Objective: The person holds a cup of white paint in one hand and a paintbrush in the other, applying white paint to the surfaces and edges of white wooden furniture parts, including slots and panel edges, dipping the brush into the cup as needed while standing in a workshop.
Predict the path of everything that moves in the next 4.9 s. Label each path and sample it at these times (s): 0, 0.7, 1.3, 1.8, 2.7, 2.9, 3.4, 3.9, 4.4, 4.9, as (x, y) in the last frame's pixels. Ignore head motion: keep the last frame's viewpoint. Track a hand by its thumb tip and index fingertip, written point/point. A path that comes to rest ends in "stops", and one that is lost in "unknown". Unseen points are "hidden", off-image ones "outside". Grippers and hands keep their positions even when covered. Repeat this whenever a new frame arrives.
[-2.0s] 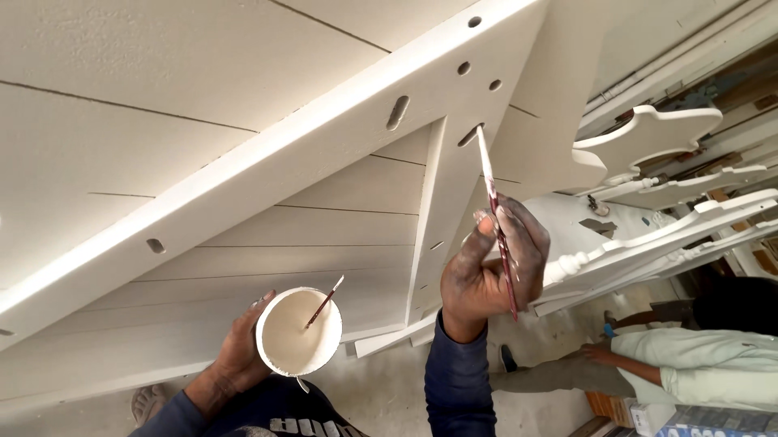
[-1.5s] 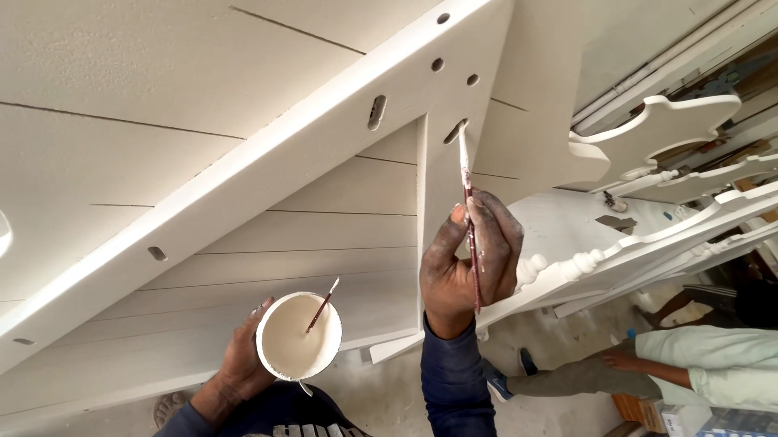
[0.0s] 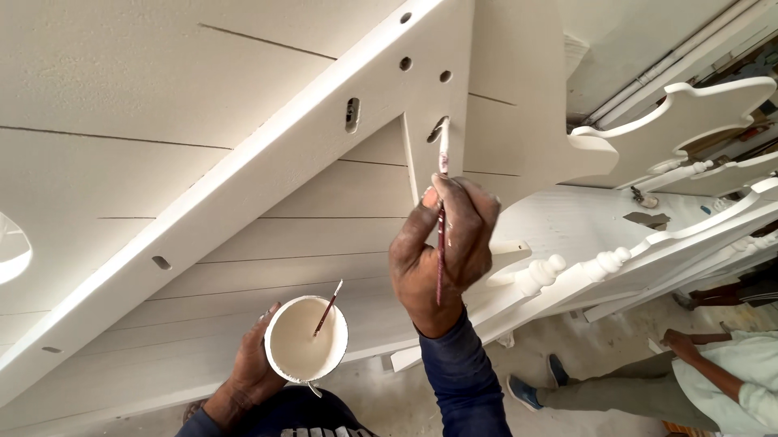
white paint cup: (305, 339) (304, 342) (301, 354) (292, 359) (288, 358) (289, 359) (305, 360) (334, 359) (329, 360) (323, 356)
long maroon paintbrush with paint-coated tip: (441, 211) (472, 213) (488, 215) (490, 216) (495, 228) (494, 227) (416, 327) (379, 364) (402, 380) (398, 365)
small thin maroon paintbrush: (328, 308) (326, 310) (320, 317) (308, 321) (304, 321) (306, 321) (321, 323) (355, 325) (349, 327) (344, 323)
left hand: (270, 307)/(302, 310) (269, 313)/(299, 311) (262, 329)/(297, 322) (253, 335)/(287, 327) (248, 338)/(284, 326) (249, 337)/(283, 327) (266, 334)/(305, 328) (297, 329)/(331, 320) (296, 330)/(326, 326) (288, 324)/(322, 327)
right hand: (439, 192)/(445, 177) (462, 201)/(471, 188) (479, 208)/(477, 193) (482, 211)/(474, 197) (486, 211)/(488, 198) (484, 215)/(485, 198) (417, 328)/(406, 323) (360, 368)/(359, 358) (388, 385)/(390, 376) (388, 369)/(392, 365)

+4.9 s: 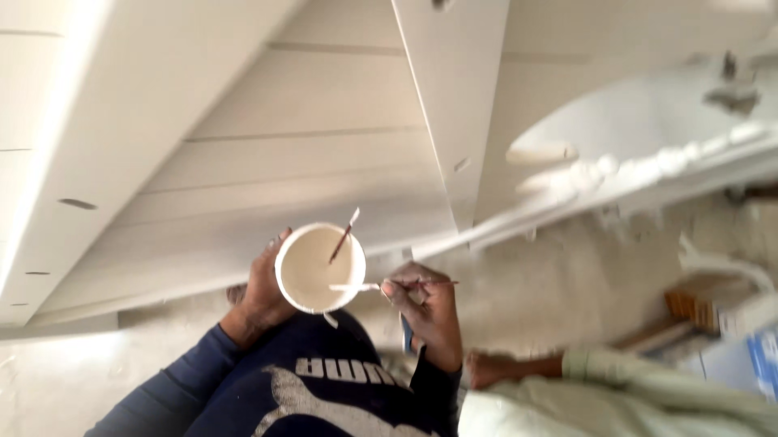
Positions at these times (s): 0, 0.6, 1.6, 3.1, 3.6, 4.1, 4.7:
white paint cup: (320, 268) (309, 259) (303, 263) stops
long maroon paintbrush with paint-coated tip: (394, 286) (469, 217) (631, 23) (643, 26) (651, 39) (613, 90) (619, 58)
small thin maroon paintbrush: (344, 237) (333, 221) (325, 228) (323, 227) (317, 230) stops
left hand: (282, 233)/(320, 238) (265, 227)/(308, 223) (257, 234)/(296, 228) stops
right hand: (381, 291)/(387, 287) (484, 224)/(471, 215) outside/(546, 8) outside/(546, 16) (571, 5)/(565, 4) (542, 51)/(558, 36) (529, 2)/(549, 17)

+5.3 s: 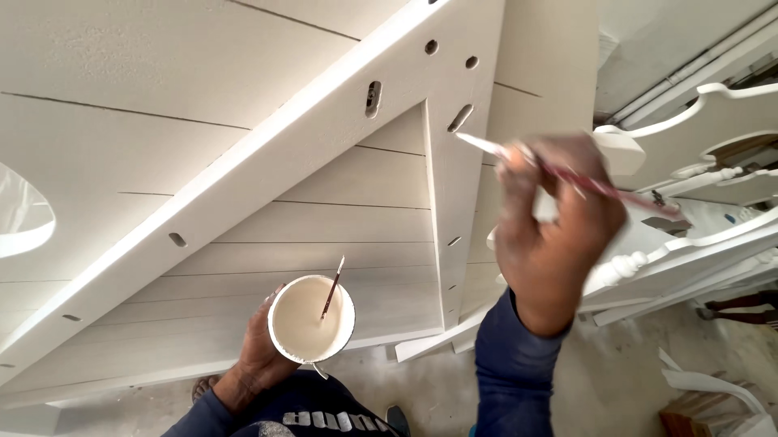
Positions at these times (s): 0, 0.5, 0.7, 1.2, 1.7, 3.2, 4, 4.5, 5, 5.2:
white paint cup: (311, 319) (309, 329) (305, 324) (338, 333) (326, 336) (322, 335) (341, 345) (346, 341) (347, 334) (347, 333)
long maroon paintbrush with paint-coated tip: (569, 177) (403, 320) (410, 343) (440, 376) (439, 374) (433, 360) (434, 348) (399, 344) (384, 344) (395, 342)
small thin maroon paintbrush: (333, 288) (336, 297) (332, 296) (361, 308) (348, 310) (345, 307) (366, 316) (371, 313) (371, 305) (371, 304)
left hand: (275, 289)/(308, 288) (282, 294)/(319, 299) (283, 292)/(322, 297) (326, 294)/(363, 307) (316, 300)/(344, 305) (304, 296)/(336, 300) (317, 299)/(352, 306) (313, 304)/(340, 306) (313, 299)/(348, 299) (310, 300)/(343, 298)
right hand: (510, 147)/(524, 151) (411, 317)/(396, 314) (419, 346)/(395, 339) (438, 375)/(435, 355) (436, 367)/(438, 351) (420, 352)/(434, 336) (412, 351)/(428, 334) (376, 348)/(386, 329) (366, 346)/(372, 332) (374, 346)/(377, 335)

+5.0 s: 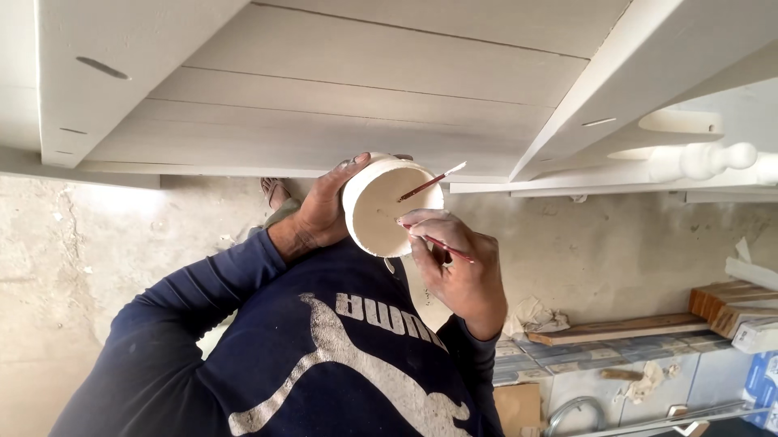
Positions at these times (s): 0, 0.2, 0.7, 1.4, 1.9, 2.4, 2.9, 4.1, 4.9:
white paint cup: (393, 206) (393, 204) (391, 200) (367, 189) (395, 187) (457, 200) (454, 209) (450, 201) (451, 200)
long maroon paintbrush with paint-coated tip: (433, 240) (447, 242) (482, 236) (449, 234) (497, 198) (616, 215) (644, 225) hidden hidden
small thin maroon paintbrush: (430, 182) (431, 180) (430, 171) (394, 153) (429, 145) (508, 148) (507, 163) (497, 167) (498, 168)
left hand: (362, 155)/(405, 165) (359, 153)/(399, 160) (357, 150)/(395, 155) (320, 150)/(364, 154) (342, 146)/(394, 145) (390, 148)/(459, 147) (395, 155)/(455, 154) (402, 148)/(457, 157) (405, 151)/(458, 158)
right hand: (411, 234)/(422, 224) (419, 236)/(428, 228) (453, 234)/(480, 223) (437, 234)/(451, 225) (508, 193)/(488, 194) (647, 209)/(609, 211) (679, 217)/(637, 215) unknown

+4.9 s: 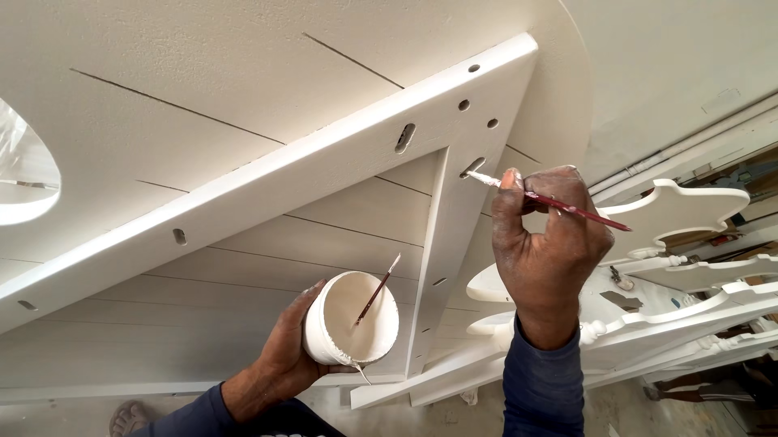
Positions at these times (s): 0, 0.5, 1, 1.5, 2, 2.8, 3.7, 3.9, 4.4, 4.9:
white paint cup: (351, 318) (347, 321) (345, 323) (344, 323) (343, 322) (340, 324) (335, 328) stops
long maroon paintbrush with paint-coated tip: (547, 200) (538, 201) (539, 208) (538, 208) (555, 220) (536, 220) (552, 229) (560, 238) (544, 228) (536, 225)
small thin maroon paintbrush: (377, 290) (375, 292) (372, 295) (371, 294) (372, 294) (365, 296) (361, 298) stops
left hand: (316, 286)/(350, 291) (311, 287)/(346, 295) (311, 288)/(344, 297) (312, 284)/(343, 298) (312, 283)/(344, 296) (305, 290)/(337, 295) (301, 291)/(330, 298) (300, 296)/(328, 297) stops
right hand: (510, 174)/(525, 186) (501, 172)/(514, 188) (504, 180)/(512, 196) (505, 179)/(514, 196) (519, 184)/(528, 205) (499, 188)/(509, 202) (521, 195)/(525, 209) (531, 203)/(539, 213) (515, 193)/(525, 212) (507, 192)/(520, 211)

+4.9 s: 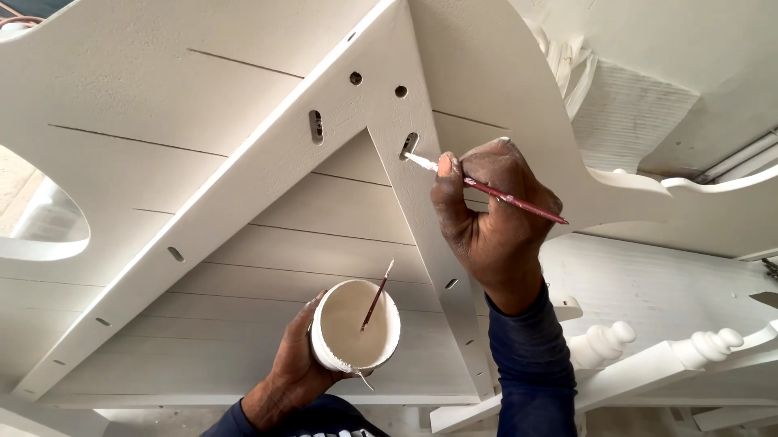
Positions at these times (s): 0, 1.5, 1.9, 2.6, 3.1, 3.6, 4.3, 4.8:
white paint cup: (355, 325) (314, 338) (294, 344) (279, 358) (289, 356) (299, 365) (326, 370) (375, 381)
long maroon paintbrush with paint-coated tip: (485, 188) (419, 312) (378, 336) (370, 336) (372, 349) (379, 345) (390, 360) (426, 402)
small thin maroon paintbrush: (378, 294) (330, 299) (305, 304) (286, 318) (292, 319) (305, 329) (346, 336) (403, 353)
left hand: (315, 296)/(353, 300) (265, 310)/(313, 308) (247, 322)/(284, 316) (228, 344)/(268, 331) (236, 348)/(280, 330) (249, 352)/(288, 341) (291, 336)/(324, 333) (347, 340)/(382, 342)
right hand: (443, 157)/(462, 175) (434, 312)/(417, 309) (388, 327)/(373, 335) (377, 334)/(368, 334) (374, 356)/(367, 346) (373, 344)/(368, 343) (392, 355)/(385, 347) (406, 392)/(415, 388)

